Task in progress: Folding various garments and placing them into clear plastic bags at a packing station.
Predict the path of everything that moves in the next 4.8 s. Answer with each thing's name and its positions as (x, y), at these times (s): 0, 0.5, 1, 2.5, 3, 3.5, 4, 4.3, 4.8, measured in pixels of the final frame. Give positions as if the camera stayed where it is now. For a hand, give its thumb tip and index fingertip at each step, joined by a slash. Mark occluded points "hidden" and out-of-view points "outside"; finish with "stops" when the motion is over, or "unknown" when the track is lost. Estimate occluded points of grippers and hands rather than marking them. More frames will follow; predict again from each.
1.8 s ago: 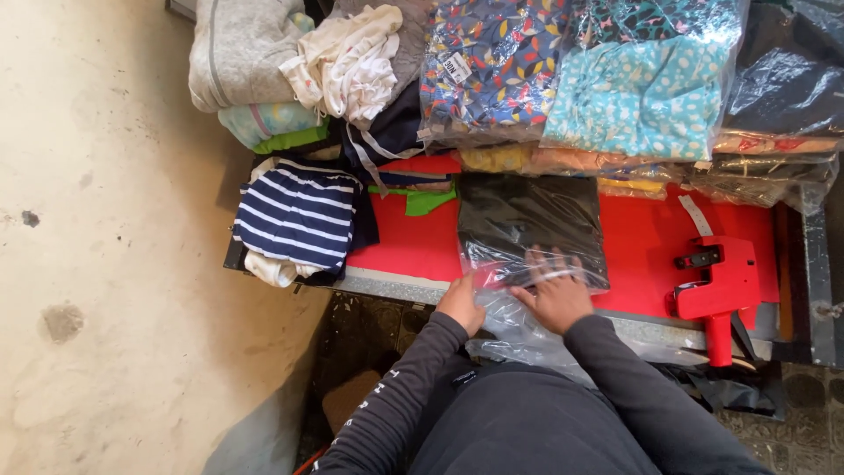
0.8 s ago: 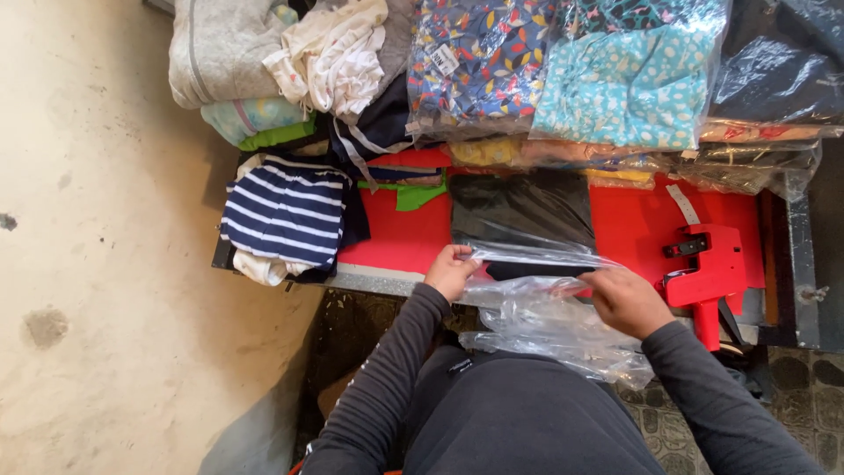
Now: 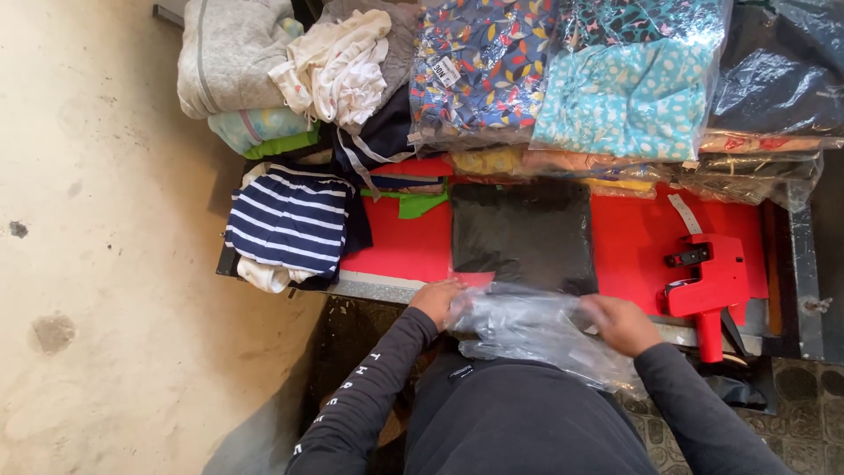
black garment in clear plastic bag: (522, 239) (523, 240) (525, 242) (546, 251) (545, 252) (544, 249) (546, 250) (544, 248) (542, 243)
left hand: (468, 304)/(467, 295) (463, 249)/(465, 253) (456, 242)/(459, 244) (477, 262)/(479, 266) (474, 235)/(477, 240) (478, 233)/(469, 240) (500, 241)/(488, 223) (530, 271)/(519, 235) (523, 249)/(515, 219)
right hand: (593, 316)/(582, 297) (603, 259)/(599, 254) (616, 252)/(618, 252) (621, 281)/(617, 276) (623, 246)/(619, 249) (608, 242)/(617, 248) (611, 245)/(621, 250) (600, 250)/(612, 253) (560, 253)/(568, 227)

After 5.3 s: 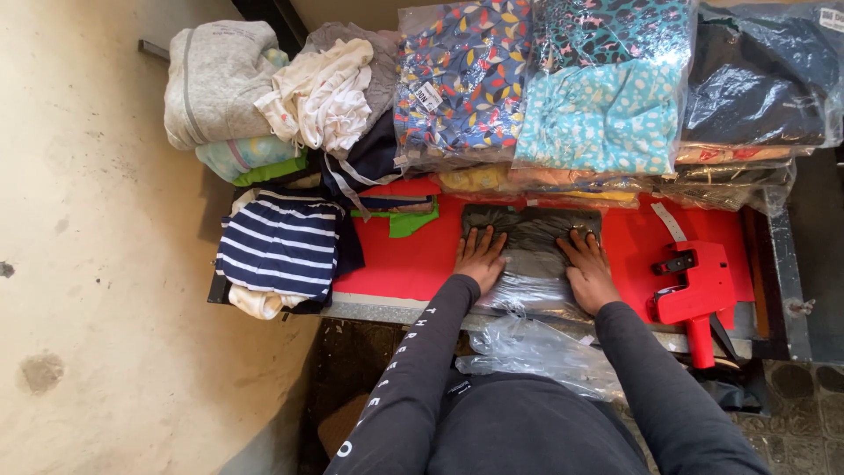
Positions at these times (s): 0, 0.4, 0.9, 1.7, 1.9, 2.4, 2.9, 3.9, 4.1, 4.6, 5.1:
red price label gun: (698, 288) (698, 288) (698, 288) (698, 288) (698, 288) (698, 288) (698, 288) (688, 285) (657, 275) (574, 306) (571, 317)
left hand: (503, 260)/(504, 235) (482, 253)/(471, 238) (467, 252)/(473, 251) (465, 278)/(475, 263) (470, 274)/(459, 247) (505, 328)/(488, 272) (511, 315)/(519, 275) (503, 324)/(502, 297) (503, 323)/(501, 303) (508, 262)/(523, 262) (513, 263)/(521, 273)
right hand: (570, 268)/(559, 241) (573, 276)/(593, 261) (610, 258)/(606, 244) (576, 293)/(599, 280) (586, 289)/(597, 266) (548, 269)/(574, 240) (541, 301)/(566, 259) (669, 332)/(708, 323) (648, 318)/(656, 318) (575, 333)/(584, 314) (576, 344)/(578, 313)

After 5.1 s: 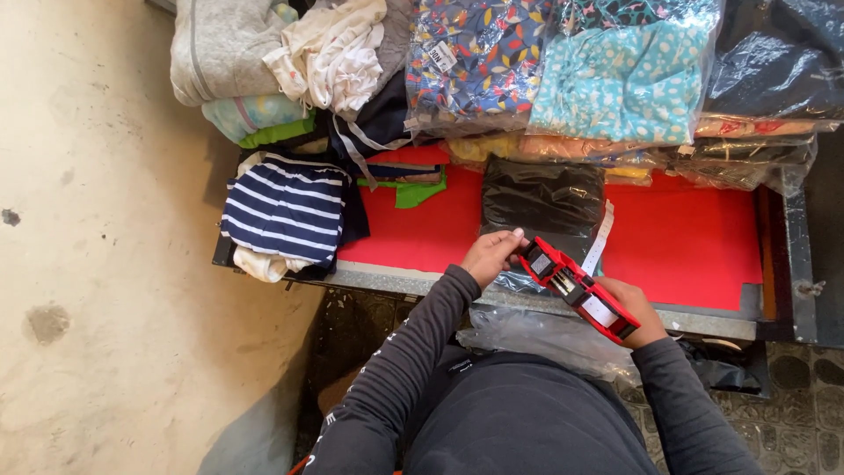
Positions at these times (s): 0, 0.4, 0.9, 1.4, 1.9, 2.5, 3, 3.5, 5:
black garment in clear plastic bag: (542, 218) (542, 218) (542, 218) (541, 222) (541, 225) (540, 224) (542, 227) (532, 235) (476, 37)
red price label gun: (575, 288) (619, 255) (683, 253) stops
left hand: (519, 231)/(527, 243) (496, 261)/(491, 261) (488, 275)/(489, 277) (482, 278)/(480, 278) (483, 284)/(483, 280) (480, 282)/(472, 267) (483, 248)/(467, 237) (492, 250)/(481, 237) (439, 214)/(431, 192)
right hand: (578, 315)/(583, 284) (628, 307)/(639, 276) (661, 308)/(735, 276) (547, 299)/(549, 287) (544, 303)/(549, 286) (543, 302)/(549, 286) (577, 245)/(613, 242) (563, 257)/(576, 244) (562, 136)/(569, 97)

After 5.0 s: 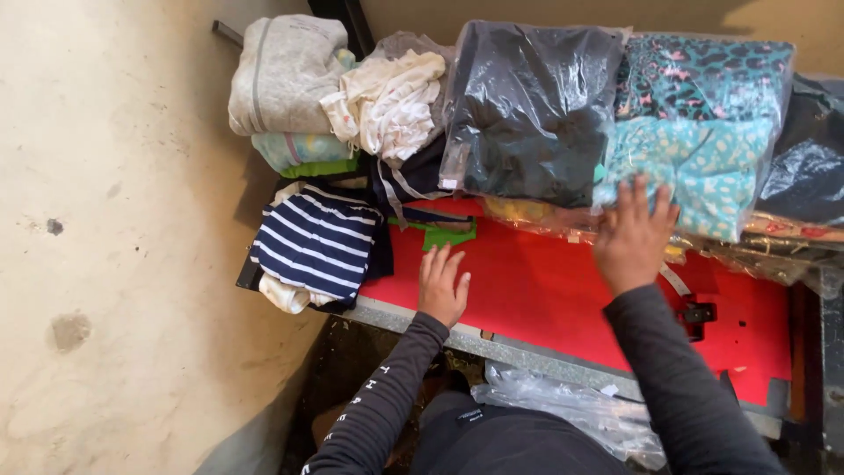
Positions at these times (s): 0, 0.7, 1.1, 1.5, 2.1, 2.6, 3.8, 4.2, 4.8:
red price label gun: (705, 336) (705, 336) (672, 331) (577, 358) (584, 361) (644, 326) hidden hidden (748, 338)
left hand: (470, 273)/(464, 250) (538, 264)/(531, 227) (545, 333)/(546, 315) (537, 303)/(549, 305) (550, 307)/(549, 310) (582, 275)/(578, 276) (582, 206)/(583, 207) (580, 211)/(595, 205) (461, 292)/(459, 284)
right hand: (606, 216)/(618, 181) (694, 390)/(762, 368) (672, 380)/(698, 360) (597, 395)/(602, 361) (606, 398)/(611, 363) (647, 377)/(674, 352) (589, 205)/(590, 206) (607, 227)/(617, 235) (677, 338)/(706, 322)

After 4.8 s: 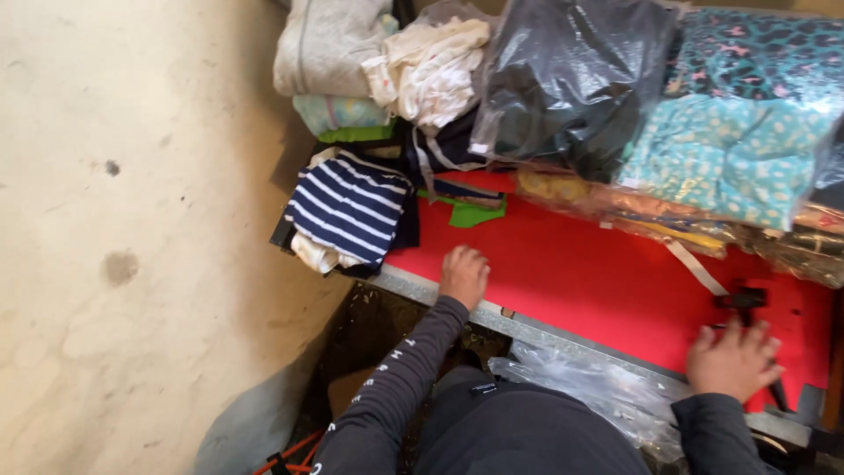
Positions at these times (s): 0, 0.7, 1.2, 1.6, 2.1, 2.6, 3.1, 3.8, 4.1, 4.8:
navy and white striped garment: (347, 207) (526, 262) (596, 287) (605, 301) (604, 280) (601, 302) (593, 312) (579, 324) (595, 296) (586, 299)
left hand: (484, 265)/(483, 257) (480, 243)/(481, 228) (504, 287)/(488, 258) (518, 269)/(522, 234) (516, 279)/(520, 261) (548, 274)/(548, 258) (533, 282)/(522, 244) (518, 251)/(513, 240) (544, 260)/(537, 218) (519, 324)/(512, 285)
right hand: (704, 332)/(738, 319) (541, 319)/(560, 289) (597, 337)/(619, 305) (628, 350)/(637, 323) (660, 325)/(662, 317) (620, 293)/(608, 271) (623, 367)/(620, 371) (651, 291)/(661, 290) (640, 279)/(676, 247) (596, 335)/(620, 300)

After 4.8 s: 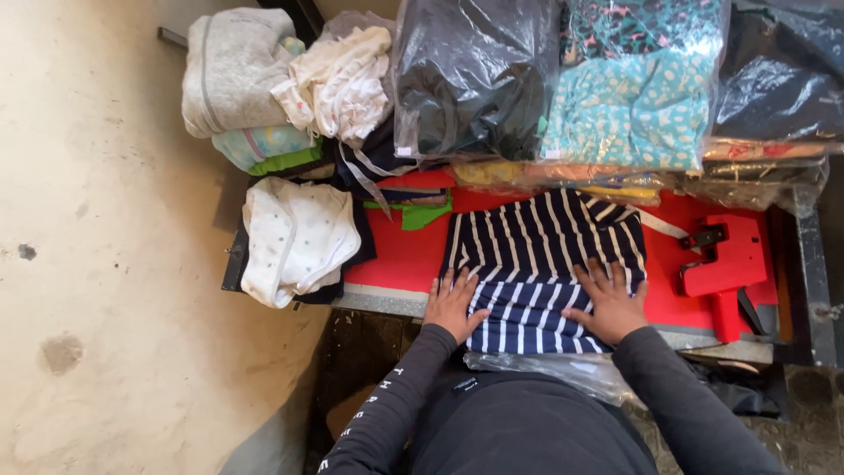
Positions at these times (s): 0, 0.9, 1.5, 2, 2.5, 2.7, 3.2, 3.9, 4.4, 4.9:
left hand: (489, 312)/(475, 276) (517, 255)/(505, 231) (502, 293)/(483, 259) (502, 297)/(483, 261) (486, 247)/(474, 231) (470, 309)/(476, 310) (463, 327)/(468, 320) (459, 271)/(459, 269) (462, 295)/(458, 281) (461, 247)/(455, 236)
right hand: (562, 306)/(577, 267) (598, 345)/(585, 330) (568, 260)/(578, 253) (594, 230)/(622, 197) (581, 252)/(589, 231) (578, 308)/(581, 307) (603, 363)/(599, 350) (614, 292)/(612, 297) (612, 284)/(608, 274) (597, 217)/(594, 209)

